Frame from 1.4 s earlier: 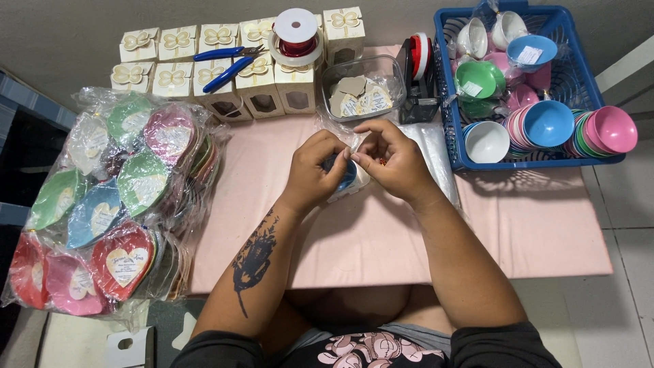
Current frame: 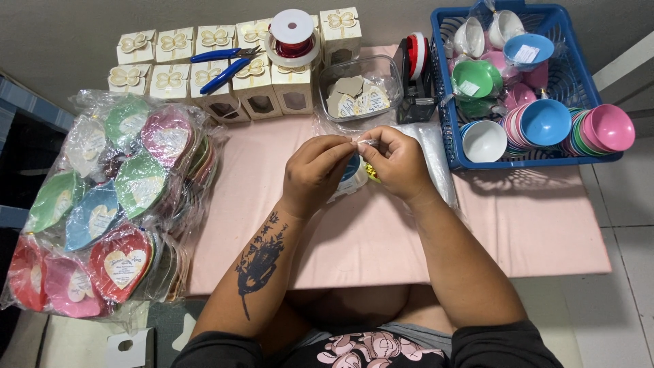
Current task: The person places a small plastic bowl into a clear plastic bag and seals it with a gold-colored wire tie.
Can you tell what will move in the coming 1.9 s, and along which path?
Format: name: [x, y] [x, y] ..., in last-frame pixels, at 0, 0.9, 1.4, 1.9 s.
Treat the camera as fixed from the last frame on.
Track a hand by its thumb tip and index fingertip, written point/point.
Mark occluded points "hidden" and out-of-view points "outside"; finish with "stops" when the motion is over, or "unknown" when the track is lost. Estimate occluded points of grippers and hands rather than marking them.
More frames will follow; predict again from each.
left hand: [351, 148]/[357, 145] [352, 156]/[347, 147] [354, 157]/[350, 150] [347, 149]/[343, 147]

